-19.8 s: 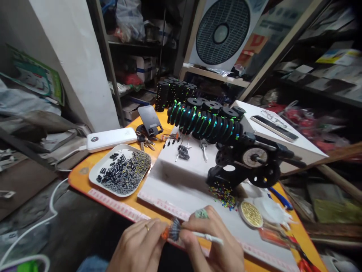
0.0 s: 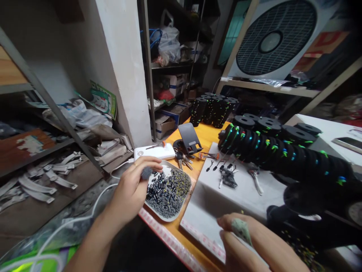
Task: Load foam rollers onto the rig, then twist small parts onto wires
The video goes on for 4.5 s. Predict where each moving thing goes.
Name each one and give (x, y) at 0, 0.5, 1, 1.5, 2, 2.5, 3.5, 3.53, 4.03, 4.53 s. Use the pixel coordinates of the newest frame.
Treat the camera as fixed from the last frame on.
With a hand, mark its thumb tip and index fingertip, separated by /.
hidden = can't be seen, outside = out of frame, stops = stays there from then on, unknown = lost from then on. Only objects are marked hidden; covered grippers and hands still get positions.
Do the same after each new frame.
bundle of gray beads on wires with white handle: (147, 173) (162, 166) (180, 212) (186, 222) (187, 233) (187, 233) (182, 228) (182, 228) (190, 257) (174, 240)
small black tube part: hidden hidden (207, 226) (210, 237) (217, 246) (217, 249) hidden hidden hidden hidden
left hand: (147, 174)/(162, 172) (167, 169)/(164, 168) (209, 226)/(203, 219) (213, 233)/(206, 232) (224, 243)/(215, 240) (224, 245)/(214, 240) (208, 226)/(203, 242) (207, 224)/(203, 238) (220, 251)/(231, 258) (205, 224)/(214, 230)

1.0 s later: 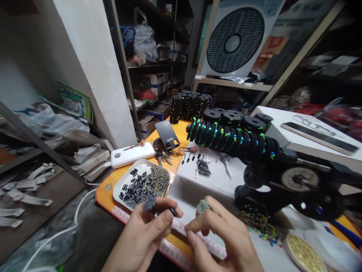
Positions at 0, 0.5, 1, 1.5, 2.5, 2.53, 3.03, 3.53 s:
bundle of gray beads on wires with white handle: (150, 205) (155, 212) (154, 222) (154, 222) (152, 219) (152, 219) (155, 242) (135, 229)
small black tube part: (174, 212) (176, 221) (180, 228) (182, 230) hidden hidden hidden hidden
left hand: (174, 212)/(173, 207) (177, 217)/(175, 218) (185, 223)/(181, 223) (185, 225)/(180, 223) (175, 212)/(172, 227) (175, 211)/(173, 224) (182, 231)/(192, 235) (166, 210)/(173, 213)
right hand: (197, 227)/(192, 240) (202, 234)/(201, 251) (201, 238)/(206, 253) (200, 236)/(202, 250) (204, 220)/(193, 219) (206, 217)/(194, 217) (225, 174)/(210, 169) (182, 234)/(169, 234)

